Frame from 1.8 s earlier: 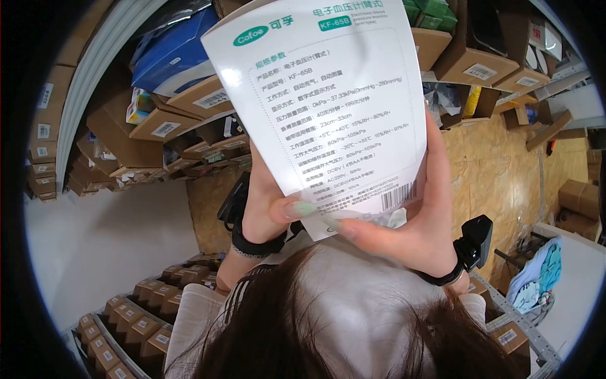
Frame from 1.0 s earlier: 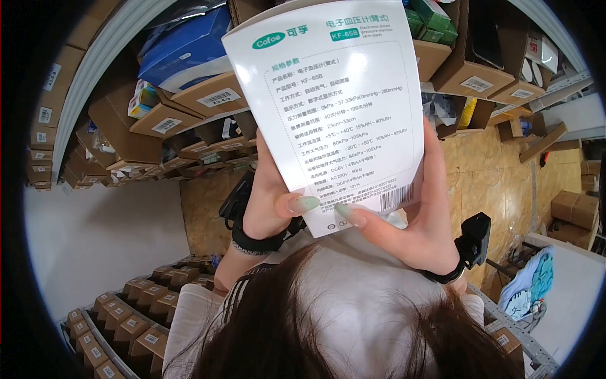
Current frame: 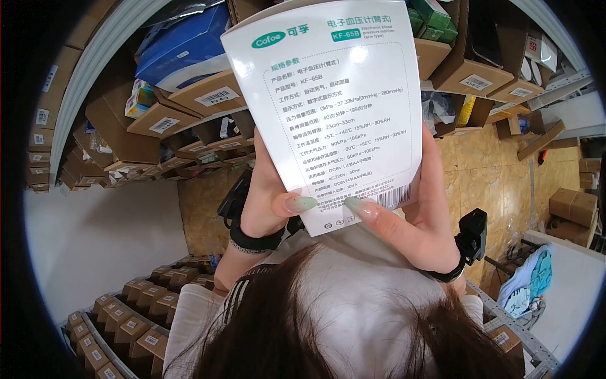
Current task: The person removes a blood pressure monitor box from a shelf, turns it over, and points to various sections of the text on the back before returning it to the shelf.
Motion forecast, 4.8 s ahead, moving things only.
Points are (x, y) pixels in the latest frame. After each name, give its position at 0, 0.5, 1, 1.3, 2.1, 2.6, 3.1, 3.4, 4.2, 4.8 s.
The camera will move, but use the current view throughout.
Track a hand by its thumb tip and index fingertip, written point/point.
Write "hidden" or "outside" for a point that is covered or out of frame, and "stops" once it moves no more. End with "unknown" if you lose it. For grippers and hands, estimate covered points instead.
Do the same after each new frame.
white blood pressure monitor box: (331, 117) (334, 114) (332, 122) (328, 123) (323, 117) (313, 119) (311, 115) (313, 112) (335, 117) (339, 115)
left hand: (306, 200)/(285, 112) (304, 198)/(285, 113) (297, 204)/(281, 113) (295, 206)/(284, 115) (289, 195)/(286, 116) (275, 178)/(292, 127) (281, 174)/(298, 123) (298, 161)/(315, 111) unknown
right hand: (363, 207)/(402, 112) (372, 205)/(401, 115) (368, 212)/(399, 119) (367, 214)/(405, 120) (358, 214)/(402, 121) (353, 214)/(396, 124) (354, 213)/(398, 119) (360, 213)/(399, 115) stops

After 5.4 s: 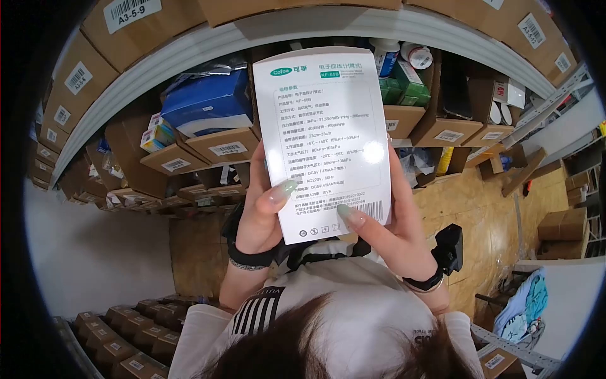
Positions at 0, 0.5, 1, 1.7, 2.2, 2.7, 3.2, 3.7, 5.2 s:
white blood pressure monitor box: (324, 142) (320, 146) (320, 148) (330, 150) (336, 154) (332, 154) stops
left hand: (282, 189)/(277, 146) (276, 192)/(281, 149) (284, 194)/(279, 150) (302, 197)/(275, 152) (314, 209)/(276, 151) (309, 210)/(277, 153) (310, 209)/(278, 153) (311, 210)/(278, 153) (306, 215)/(281, 152)
right hand: (352, 217)/(377, 143) (352, 216)/(373, 146) (358, 216)/(377, 148) (354, 242)/(383, 150) (339, 235)/(391, 154) (341, 236)/(388, 154) (343, 234)/(388, 155) (347, 232)/(389, 158) unknown

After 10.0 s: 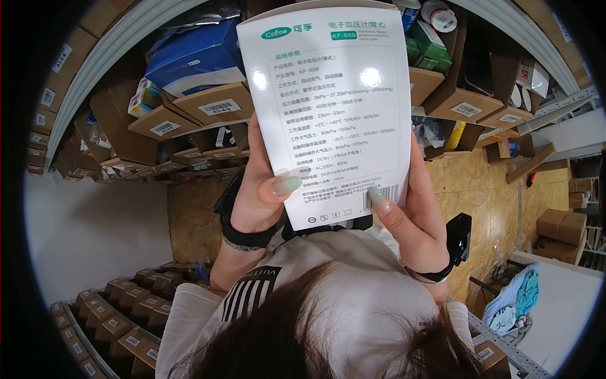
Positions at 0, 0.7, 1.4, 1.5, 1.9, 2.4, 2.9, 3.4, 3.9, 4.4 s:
white blood pressure monitor box: (328, 111) (324, 109) (337, 143) (343, 139) (358, 134) (335, 138) (306, 144) (349, 182) (489, 177) hidden
left hand: (292, 183)/(275, 109) (289, 177)/(277, 110) (309, 217)/(263, 121) (334, 227)/(259, 122) (338, 239)/(269, 122) unknown
right hand: (375, 200)/(400, 125) (413, 181)/(402, 140) (389, 175)/(372, 137) (392, 199)/(377, 140) (396, 212)/(389, 155) (416, 217)/(414, 172) (362, 237)/(361, 136) (411, 270)/(379, 183) (526, 254)/(509, 121) unknown

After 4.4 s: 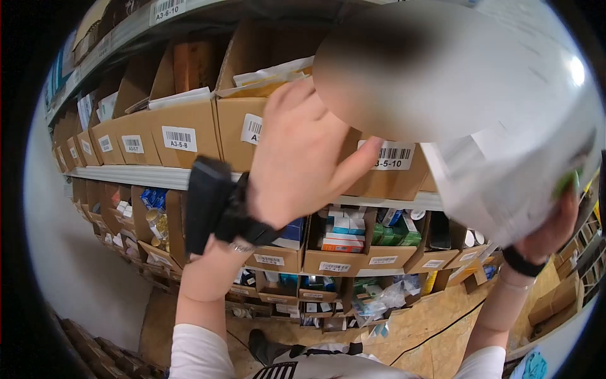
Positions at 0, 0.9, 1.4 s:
white blood pressure monitor box: (502, 128) (452, 50) (453, 53)
cardboard bin labeled A3-5-10: (383, 150) (384, 175) (389, 196)
left hand: (363, 136)/(361, 103) (390, 167)/(369, 132) (382, 189)/(375, 162)
right hand: (565, 202)/(553, 159) (485, 80)/(463, 52) (493, 103)/(479, 76)

